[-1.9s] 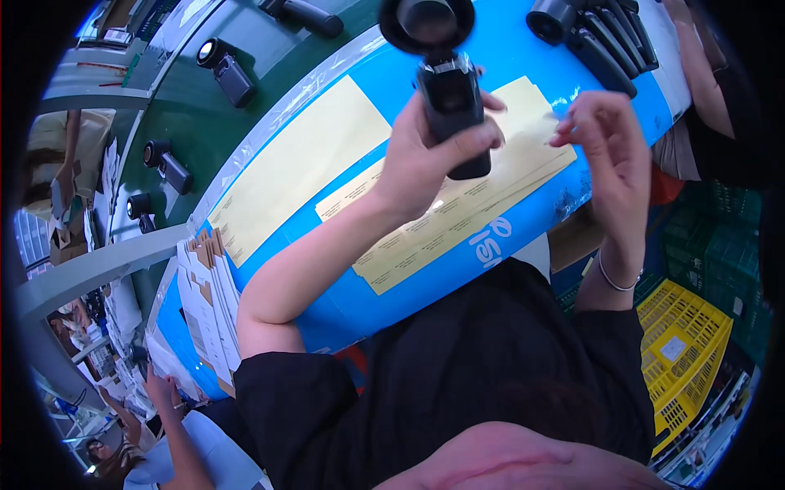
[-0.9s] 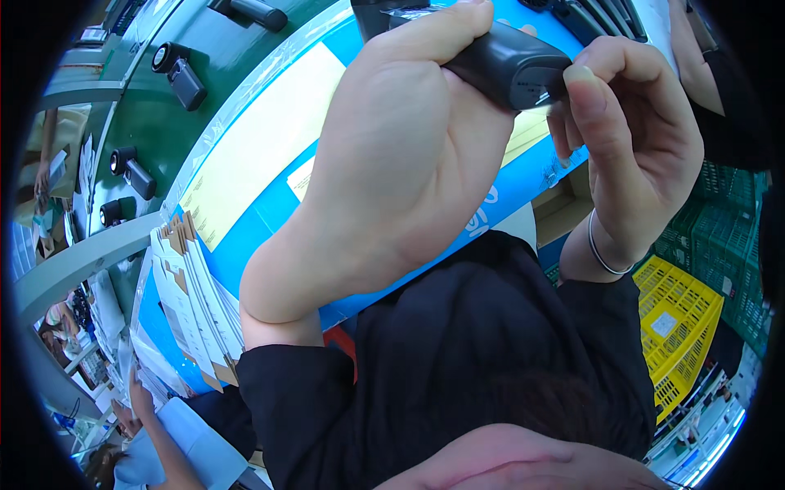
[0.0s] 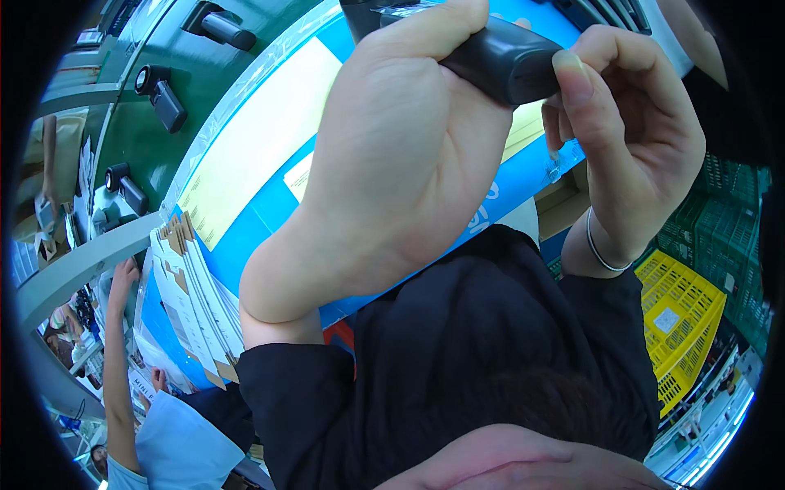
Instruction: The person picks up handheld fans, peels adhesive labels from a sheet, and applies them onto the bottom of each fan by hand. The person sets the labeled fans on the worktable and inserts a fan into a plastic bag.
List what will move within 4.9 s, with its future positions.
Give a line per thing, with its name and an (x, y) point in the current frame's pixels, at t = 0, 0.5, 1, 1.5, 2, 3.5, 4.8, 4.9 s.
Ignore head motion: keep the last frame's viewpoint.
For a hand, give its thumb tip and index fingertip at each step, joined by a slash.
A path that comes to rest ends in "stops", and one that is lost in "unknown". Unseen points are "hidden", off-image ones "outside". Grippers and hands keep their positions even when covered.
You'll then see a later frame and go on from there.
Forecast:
black handheld fan: (460, 37) (320, 3) (226, 8) stops
black handheld fan: (221, 26) (221, 26) (256, 24) (321, 28) (367, 41) (383, 29) (424, 55) (423, 55)
clear adhesive label: hidden hidden hidden hidden (452, 81) (446, 67) (512, 87) (507, 84)
left hand: (445, 34)/(457, 39) outside (210, 40)/(186, 46) (320, 19)/(348, 7) (405, 61)/(393, 53) (394, 61)/(377, 52) outside/(455, 19) outside/(456, 17)
right hand: (569, 77)/(564, 47) (551, 19)/outside (535, 59)/(548, 32) (516, 99)/(518, 72) (469, 79)/(468, 76) (453, 80)/(456, 74) (564, 76)/(559, 47) (563, 78)/(557, 47)

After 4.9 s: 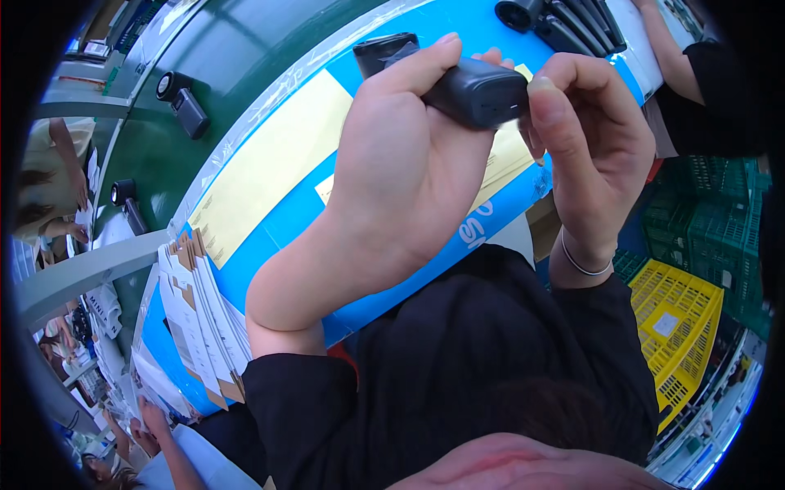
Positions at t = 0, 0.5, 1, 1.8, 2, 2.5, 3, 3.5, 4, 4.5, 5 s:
black handheld fan: (444, 81) (442, 82) (446, 79) (235, 28) (203, 47) (213, 66) stops
black handheld fan: outside outside outside outside outside (281, 16) (400, 57) (406, 81) (403, 76) (432, 76) (435, 79)
left hand: (435, 36)/(458, 52) (439, 40)/(453, 55) (442, 39)/(452, 54) (286, 7)/(276, 14) (235, 38)/(208, 49) outside (468, 102)/(447, 59) (468, 117)/(441, 74) (471, 112)/(443, 73) (481, 109)/(451, 77) (482, 109)/(445, 71)
right hand: (544, 96)/(539, 73) (539, 84)/(531, 64) (529, 80)/(529, 61) (577, 64)/(588, 49) (588, 78)/(599, 64) (476, 151)/(485, 103) (556, 102)/(551, 78) (504, 105)/(502, 99) (506, 105)/(503, 98) (513, 101)/(512, 97) (509, 100)/(510, 95)

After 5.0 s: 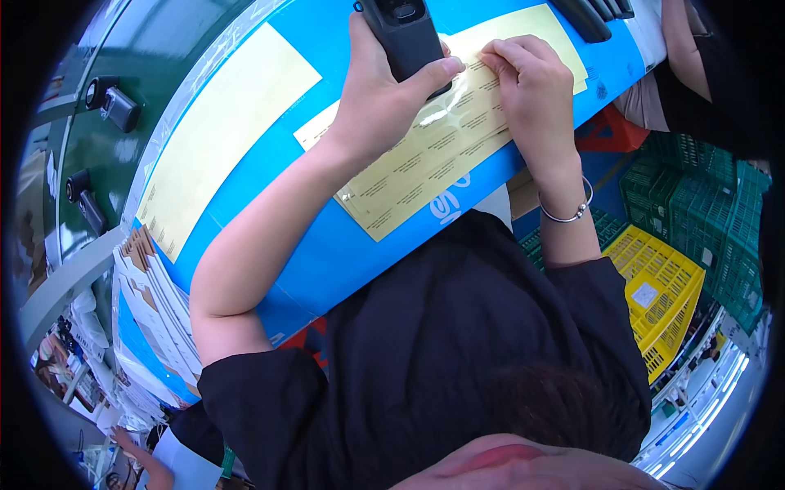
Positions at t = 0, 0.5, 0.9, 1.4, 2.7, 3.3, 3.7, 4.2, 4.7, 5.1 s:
black handheld fan: (405, 27) (391, 12) outside outside outside hidden (130, 33) (101, 83) stops
black handheld fan: hidden hidden hidden hidden hidden hidden hidden outside (408, 12) (413, 10)
clear adhesive label: (477, 65) (475, 65) (565, 32) (619, 54) (563, 32) hidden hidden hidden hidden hidden
left hand: (459, 64)/(413, 17) (452, 71)/(402, 28) outside outside outside/(497, 25) outside (160, 11)/(142, 31) outside (456, 50)/(427, 16) (463, 55)/(426, 27)
right hand: (493, 54)/(494, 49) (485, 60)/(485, 54) (597, 25)/(579, 12) (612, 66)/(602, 39) (587, 43)/(574, 18) (552, 10)/outside (524, 34)/(527, 9) (520, 61)/(525, 40) (504, 83)/(507, 76) (500, 82)/(503, 74)

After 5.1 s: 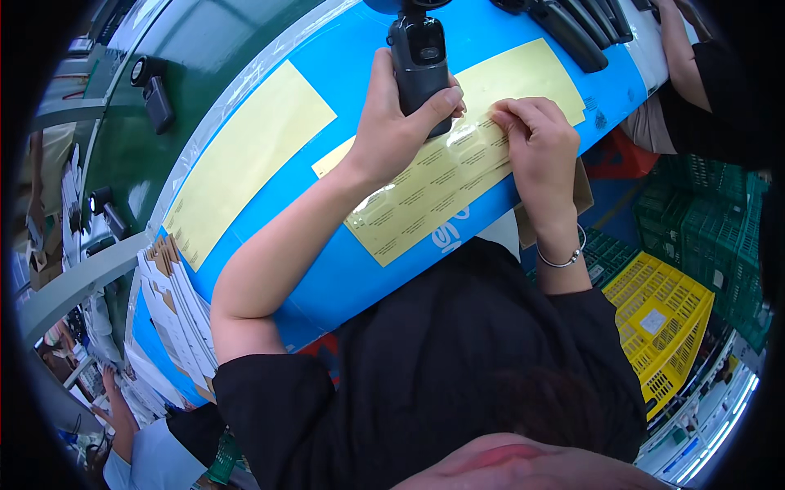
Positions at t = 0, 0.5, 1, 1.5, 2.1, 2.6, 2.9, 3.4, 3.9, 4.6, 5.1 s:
black handheld fan: (420, 51) (422, 56) (425, 50) (471, 157) (431, 179) (445, 140) (395, 121) (164, 40) (160, 76) stops
black handheld fan: outside outside outside outside outside outside outside outside outside (438, 69) (437, 66)
clear adhesive label: (487, 121) (492, 121) (561, 74) (540, 154) (526, 165) (515, 154) (511, 142) hidden hidden hidden hidden
left hand: (462, 95)/(430, 68) (464, 96)/(432, 68) (471, 76)/(451, 58) (485, 44)/(513, 68) (469, 60)/(497, 87) (462, 56)/(495, 83) (466, 65)/(487, 84) (171, 41)/(176, 54) outside/(252, 9) (468, 91)/(460, 75) (471, 97)/(459, 73)
right hand: (500, 117)/(504, 110) (500, 111)/(499, 104) (581, 83)/(574, 74) (579, 148)/(583, 126) (561, 159)/(572, 136) (544, 153)/(559, 129) (501, 131)/(540, 92) (527, 100)/(541, 73) (519, 108)/(529, 85) (520, 134)/(523, 126) (511, 131)/(515, 122)

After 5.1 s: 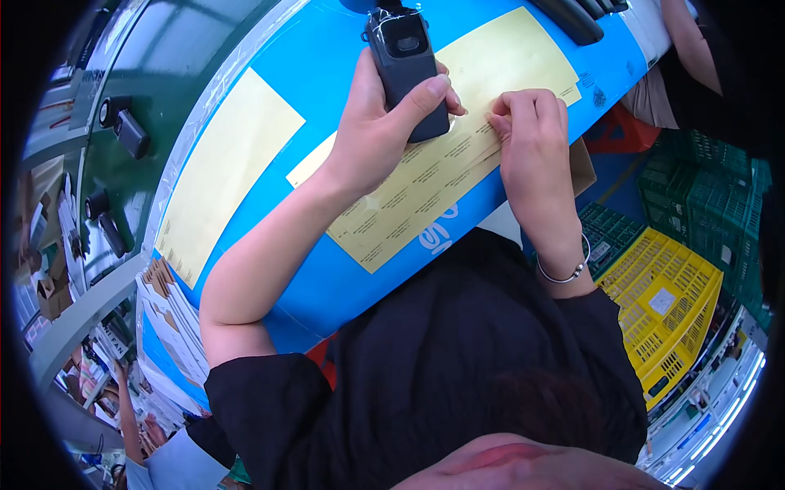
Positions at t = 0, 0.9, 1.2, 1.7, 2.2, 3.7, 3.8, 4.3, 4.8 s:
black handheld fan: (402, 55) (314, 98) (216, 142) (200, 169) (163, 255) (231, 175) (266, 125) (177, 30) (152, 62)
clear adhesive label: (487, 124) (574, 95) (619, 129) (379, 195) (355, 163) (352, 143) (342, 133) hidden hidden
left hand: (445, 85)/(432, 59) (461, 211)/(446, 107) (456, 282)/(452, 129) (233, 71)/(331, 38) (202, 100)/(272, 72) (262, 77)/(328, 53) (270, 72)/(318, 54) (184, 27)/(190, 26) (424, 163)/(398, 117)
right hand: (498, 117)/(501, 107) (609, 95)/(597, 77) (662, 137)/(653, 106) (453, 170)/(457, 136) (413, 144)/(417, 109) (340, 129)/(372, 41) (360, 87)/(399, 10) (543, 75)/(545, 66) (440, 90)/(437, 83)

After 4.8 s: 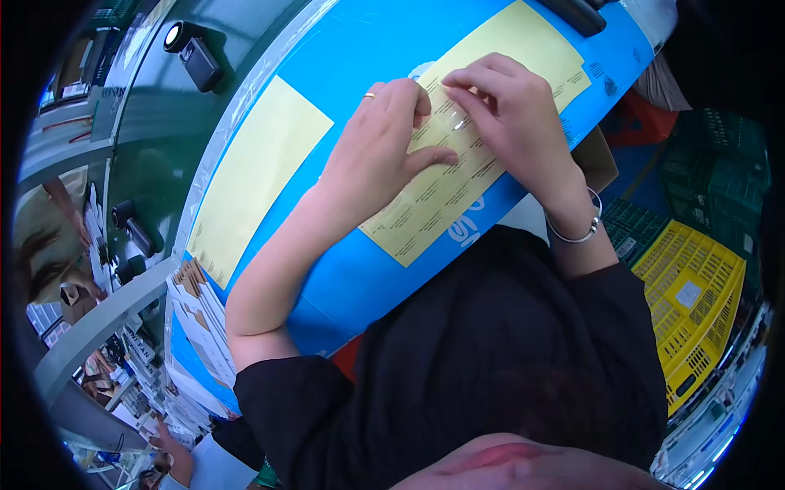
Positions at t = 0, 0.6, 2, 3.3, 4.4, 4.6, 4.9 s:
black handheld fan: hidden hidden outside (318, 72) outside outside (195, 24)
black handheld fan: (573, 12) (573, 12) (573, 12) (573, 12) outside outside outside
clear adhesive label: (435, 83) (426, 82) outside hidden hidden hidden hidden
left hand: (450, 158)/(423, 115) (457, 159)/(412, 116) outside (346, 26)/(397, 23) outside outside (242, 3)/(237, 5)
right hand: (460, 88)/(456, 81) (441, 81)/(444, 69) (485, 77)/outside unknown

